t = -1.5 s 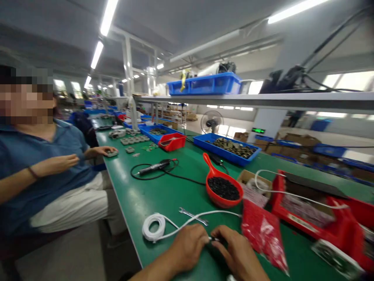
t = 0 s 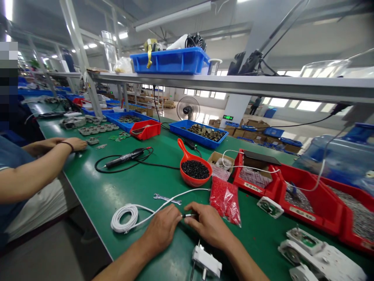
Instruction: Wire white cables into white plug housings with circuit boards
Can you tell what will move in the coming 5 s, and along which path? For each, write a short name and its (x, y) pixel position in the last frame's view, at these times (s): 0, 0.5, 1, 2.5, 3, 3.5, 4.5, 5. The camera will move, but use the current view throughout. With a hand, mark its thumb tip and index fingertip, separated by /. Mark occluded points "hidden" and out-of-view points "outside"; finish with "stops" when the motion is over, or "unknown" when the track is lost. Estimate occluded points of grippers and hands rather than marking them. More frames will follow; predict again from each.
right hand: (186, 219)/(185, 214) (188, 220)/(191, 225) (215, 200)/(216, 203) unknown

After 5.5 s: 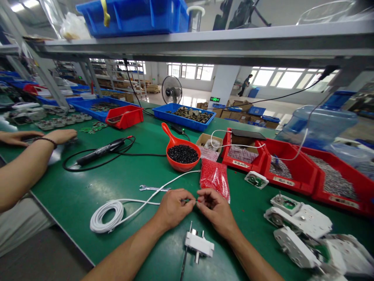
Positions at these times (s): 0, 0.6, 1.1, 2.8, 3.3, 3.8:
right hand: (197, 204)/(198, 194) (197, 204)/(194, 203) (197, 204)/(196, 202) unknown

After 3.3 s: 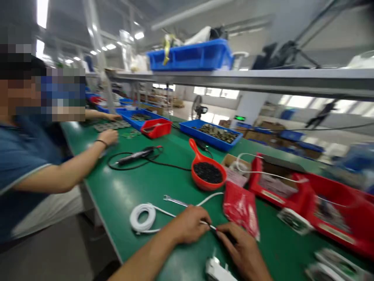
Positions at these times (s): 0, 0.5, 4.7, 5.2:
left hand: (211, 228)/(212, 226) (217, 230)/(220, 238) unknown
right hand: (215, 232)/(213, 229) (224, 238)/(224, 239) unknown

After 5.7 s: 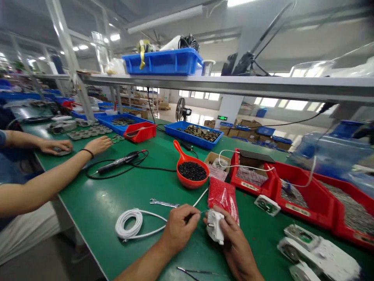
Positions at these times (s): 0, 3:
white plug housing with circuit board: (215, 226) (205, 230)
left hand: (199, 215)/(203, 218) (200, 224)/(202, 228)
right hand: (223, 218)/(217, 208) (204, 228)/(204, 214)

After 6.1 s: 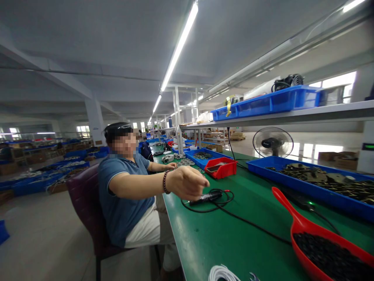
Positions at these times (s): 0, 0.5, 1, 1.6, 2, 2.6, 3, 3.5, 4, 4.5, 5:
coiled white cable: (223, 275) outside outside outside outside outside outside outside outside outside outside

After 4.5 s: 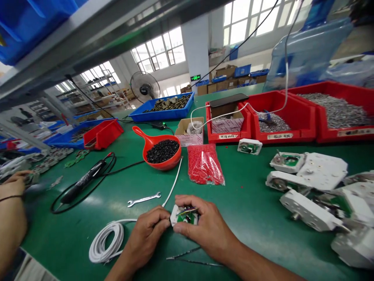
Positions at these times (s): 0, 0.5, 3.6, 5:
coiled white cable: (107, 242) (108, 242) (89, 254) (88, 255)
white plug housing with circuit board: (185, 218) (184, 216) (177, 223) hidden
left hand: (171, 217)/(173, 227) (170, 217)/(171, 229) (164, 219)/(167, 219) (167, 218)/(167, 218)
right hand: (175, 228)/(175, 204) (176, 226)/(177, 211) (170, 218)/(174, 206) unknown

